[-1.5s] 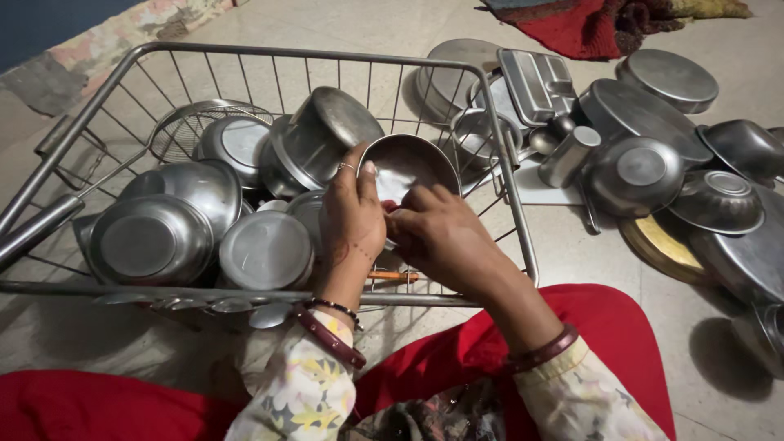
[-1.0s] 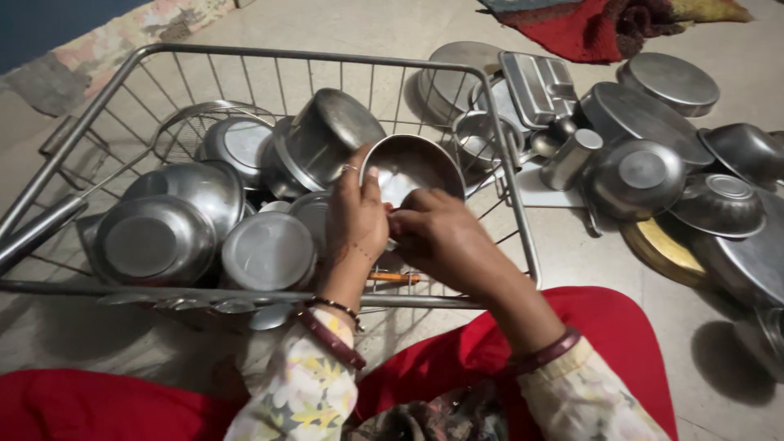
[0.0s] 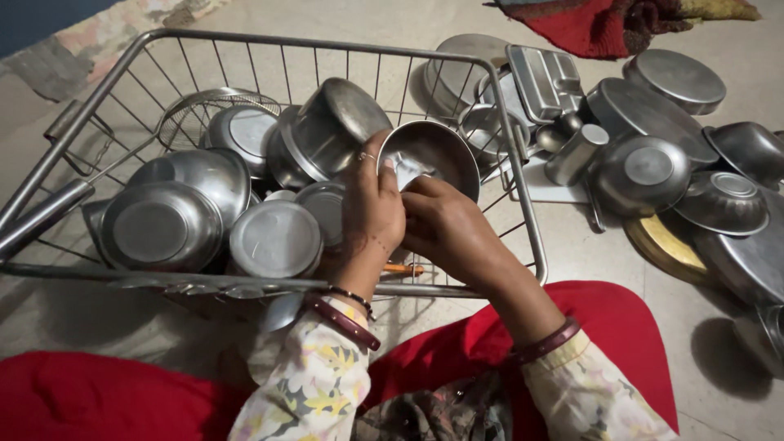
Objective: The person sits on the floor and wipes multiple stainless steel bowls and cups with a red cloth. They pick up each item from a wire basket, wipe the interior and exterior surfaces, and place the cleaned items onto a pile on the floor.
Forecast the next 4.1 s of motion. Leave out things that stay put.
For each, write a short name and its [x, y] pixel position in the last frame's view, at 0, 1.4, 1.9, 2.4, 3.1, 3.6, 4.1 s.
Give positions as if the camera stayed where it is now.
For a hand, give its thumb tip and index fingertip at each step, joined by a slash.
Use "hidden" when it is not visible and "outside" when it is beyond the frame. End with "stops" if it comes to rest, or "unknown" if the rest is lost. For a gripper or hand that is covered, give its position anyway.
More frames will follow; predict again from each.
small dented steel bowl: [429, 165] [420, 194] [434, 194] [431, 181] [427, 184] [426, 229] [407, 215]
red wiping cloth: hidden [420, 177] [429, 174] [419, 191] [403, 206] [441, 191] [404, 167]
left hand: [388, 162]/[386, 131] [410, 169]/[410, 156] [408, 172]/[409, 157] [397, 163]/[398, 145] [384, 164]/[381, 150] [395, 155]/[406, 176] [358, 144]/[393, 170]
right hand: [398, 239]/[397, 215] [414, 204]/[418, 162] [428, 199]/[428, 167] [417, 238]/[404, 194] [408, 236]/[392, 209] [446, 222]/[426, 176] [402, 220]/[397, 185]

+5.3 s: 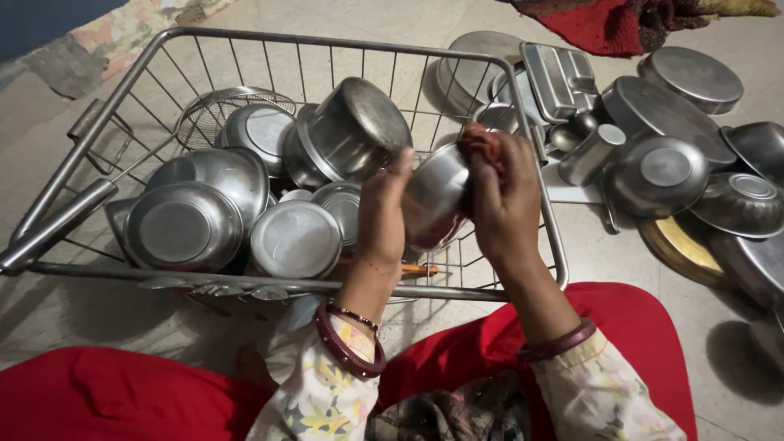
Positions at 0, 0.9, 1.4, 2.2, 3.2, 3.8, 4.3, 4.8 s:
small dented steel bowl: [436, 196] [447, 151] [410, 151] [411, 205] [419, 210] [429, 168] [432, 191] [420, 163]
red wiping cloth: [481, 147] [472, 214] [458, 148] [430, 154] [442, 141] [480, 218] [472, 240] [420, 169]
left hand: [404, 152]/[422, 178] [408, 165]/[417, 168] [431, 190]/[421, 163] [371, 163]/[402, 160] [390, 149]/[433, 175] [362, 164]/[385, 151] [370, 156]/[397, 153] [377, 157]/[388, 160]
right hand: [477, 158]/[477, 134] [513, 156]/[479, 166] [457, 177]/[470, 134] [423, 197]/[426, 160] [412, 189]/[415, 165] [507, 149]/[475, 144] [465, 160]/[441, 164] [409, 246]/[385, 193]

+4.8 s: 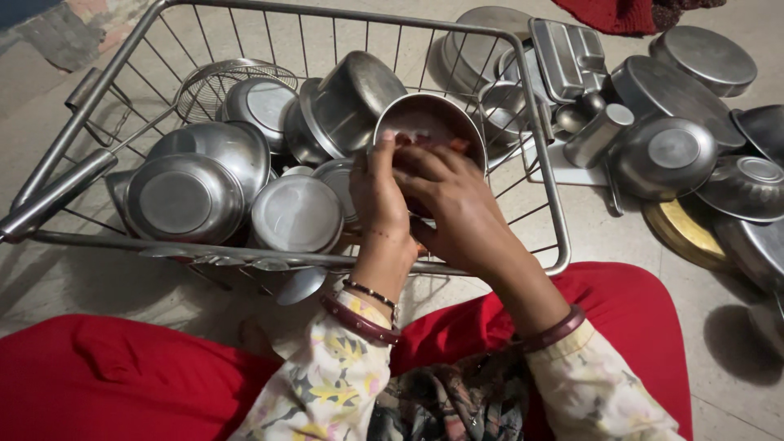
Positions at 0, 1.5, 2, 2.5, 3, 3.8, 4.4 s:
small dented steel bowl: [429, 141] [429, 137] [453, 121] [436, 132] [436, 140] [452, 140] [451, 143]
red wiping cloth: [429, 147] [411, 149] [426, 140] [424, 155] [422, 153] [436, 165] [443, 192]
left hand: [385, 134]/[396, 137] [390, 138]/[392, 136] [427, 144]/[394, 109] [411, 149]/[384, 115] [391, 145]/[382, 113] [418, 150]/[388, 121] [419, 144]/[398, 106]
right hand: [415, 226]/[392, 171] [414, 218]/[391, 166] [432, 196]/[421, 158] [423, 205]/[411, 164] [416, 216]/[411, 178] [423, 200]/[428, 171] [414, 203]/[413, 173]

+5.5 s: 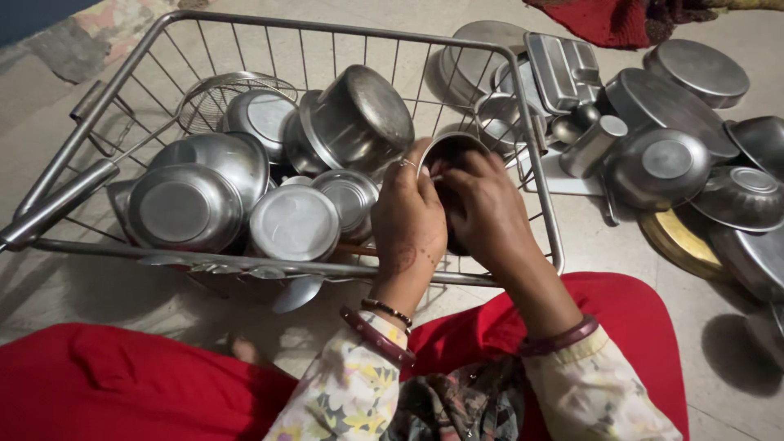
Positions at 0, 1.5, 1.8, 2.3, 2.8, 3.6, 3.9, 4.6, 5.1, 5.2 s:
small dented steel bowl: [454, 172] [431, 192] [422, 197] [422, 198] [452, 149] [423, 191] [450, 181] [456, 187] [420, 157] [427, 159]
red wiping cloth: [443, 178] [474, 162] [439, 145] [437, 145] [477, 206] [432, 157] [492, 177] [479, 217] [418, 168] [427, 161]
left hand: [424, 169]/[424, 137] [388, 147]/[401, 187] [386, 145]/[414, 165] [405, 145]/[419, 181] [409, 153]/[416, 169] [401, 146]/[438, 163] [415, 154]/[422, 166] [453, 169]/[432, 161] [390, 153]/[397, 155] [401, 156]/[393, 153]
right hand: [450, 200]/[441, 176] [460, 179]/[471, 147] [434, 183]/[422, 155] [427, 189]/[415, 164] [524, 144]/[474, 147] [426, 183]/[430, 153] [511, 144]/[490, 135] [458, 182]/[464, 148] [423, 245]/[407, 189] [428, 243]/[413, 178]

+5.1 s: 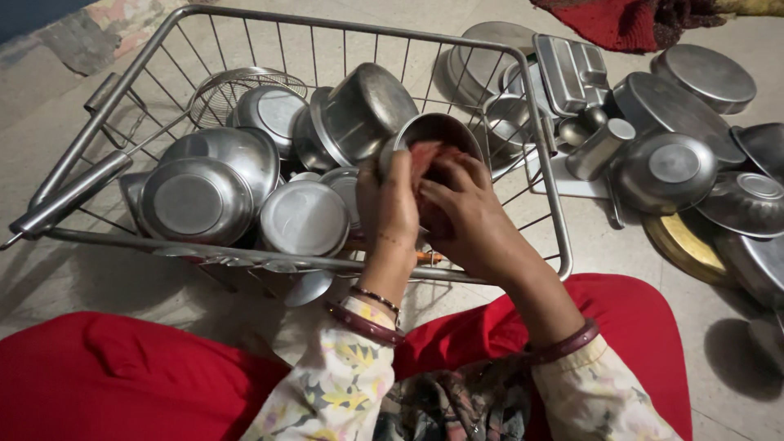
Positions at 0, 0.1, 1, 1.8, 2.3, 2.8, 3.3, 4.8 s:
small dented steel bowl: [431, 154] [438, 156] [466, 143] [465, 143] [454, 149] [453, 158] [456, 164] [424, 171]
red wiping cloth: [429, 165] [438, 159] [455, 186] [437, 154] [442, 200] [421, 168] [457, 204] [456, 216]
left hand: [402, 150]/[408, 152] [412, 153]/[405, 150] [449, 154]/[420, 126] [438, 146]/[411, 107] [422, 161]/[391, 134] [418, 159]/[402, 131] [415, 157]/[405, 133] [389, 165]/[370, 142]
right hand: [432, 241]/[418, 185] [437, 239]/[424, 174] [438, 221]/[431, 183] [436, 220]/[421, 184] [439, 219]/[438, 197] [426, 227]/[414, 195] [436, 224]/[464, 207] [439, 226]/[442, 203]

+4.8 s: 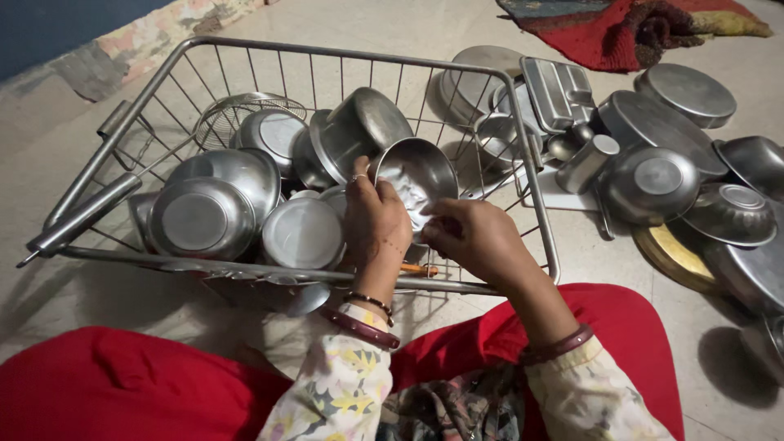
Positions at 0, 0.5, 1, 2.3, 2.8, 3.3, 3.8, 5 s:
small dented steel bowl: [414, 184] [416, 194] [428, 237] [450, 226] stops
red wiping cloth: [446, 227] [464, 231] [478, 254] [492, 186] [659, 159] [658, 173] [639, 175] [643, 162]
steel tumbler: [587, 164] [587, 164] [587, 164] [587, 164] [587, 164] [587, 164] [646, 122] [672, 104]
left hand: [380, 179]/[361, 157] [372, 161]/[368, 168] [439, 206]/[405, 182] [420, 201]/[419, 204] [631, 152]/[624, 145] [645, 153]/[645, 134] [616, 164]/[631, 140] [635, 143]/[619, 99]
right hand: [430, 237]/[432, 214] [447, 195]/[448, 199] [454, 211]/[453, 222] [488, 174]/[480, 184] [710, 122]/[698, 131] [691, 148]/[687, 153] [672, 151]/[670, 155] [694, 139]/[685, 140]

